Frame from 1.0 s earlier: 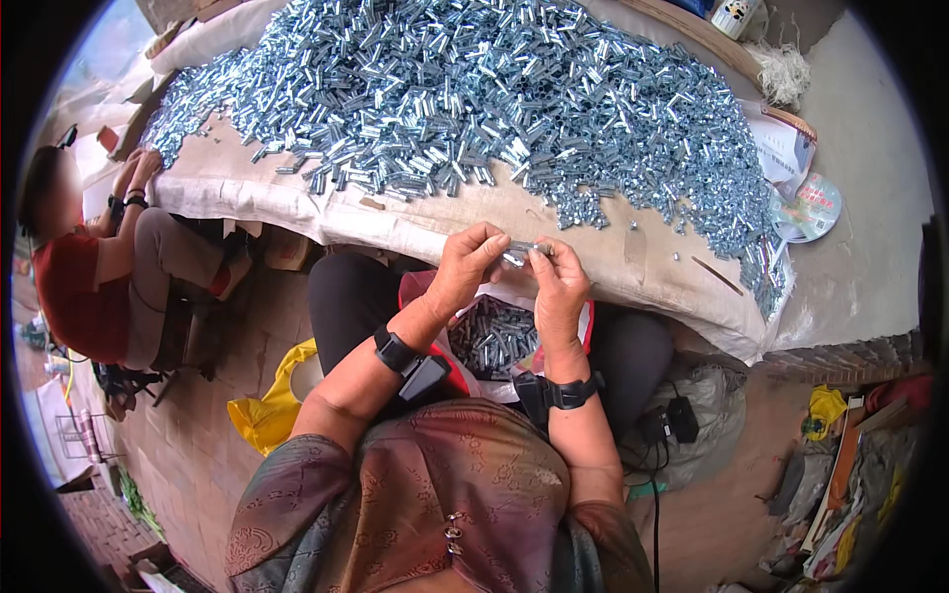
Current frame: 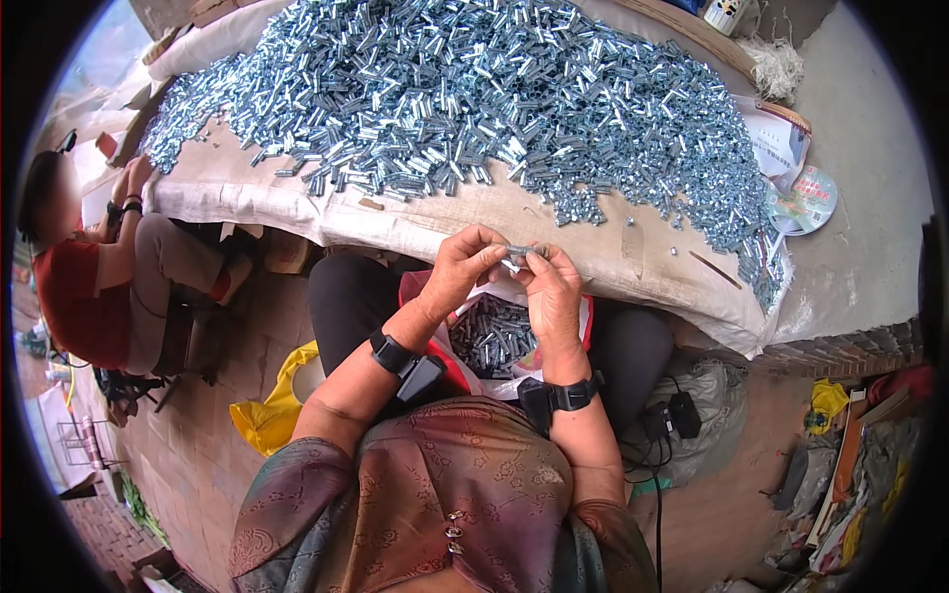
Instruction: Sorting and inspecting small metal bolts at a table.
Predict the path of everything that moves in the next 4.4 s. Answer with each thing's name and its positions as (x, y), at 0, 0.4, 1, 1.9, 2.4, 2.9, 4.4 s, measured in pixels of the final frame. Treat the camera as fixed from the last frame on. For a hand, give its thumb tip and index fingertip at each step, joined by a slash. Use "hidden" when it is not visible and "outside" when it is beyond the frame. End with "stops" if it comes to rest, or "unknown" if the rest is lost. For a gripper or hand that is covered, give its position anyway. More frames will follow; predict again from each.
silver metal sleeve: (510, 264) (509, 266) (493, 233) (491, 241) (501, 249) hidden hidden
small silver nut: hidden hidden (533, 246) (504, 245) (512, 251) hidden hidden
left hand: (501, 249)/(502, 249) (503, 255)/(502, 251) (484, 235)/(488, 230) (482, 228)/(481, 225) (492, 239)/(488, 239) (480, 226)/(478, 225) (485, 209)/(488, 204)
right hand: (536, 255)/(534, 247) (533, 257)/(532, 249) (537, 251)/(538, 243) (506, 250)/(508, 239) (507, 259)/(512, 247) (571, 237)/(577, 225) (565, 229)/(568, 223)

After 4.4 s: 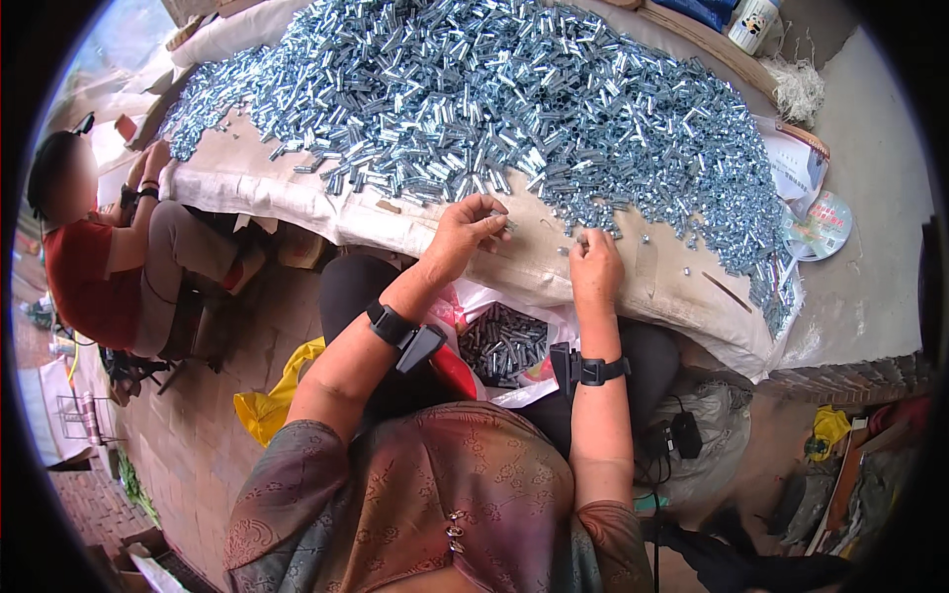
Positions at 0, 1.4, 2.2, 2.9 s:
silver metal sleeve: (507, 225) (525, 248) hidden hidden
small silver nut: (577, 242) (538, 251) hidden hidden
silver metal sleeve: hidden hidden (491, 180) (513, 213)
left hand: (502, 218)/(505, 214) (512, 241)/(517, 237) (483, 189)/(491, 181) (507, 211)/(505, 208)
right hand: (580, 243)/(584, 237) (532, 260)/(537, 245) (557, 247)/(560, 230) (551, 229)/(551, 223)

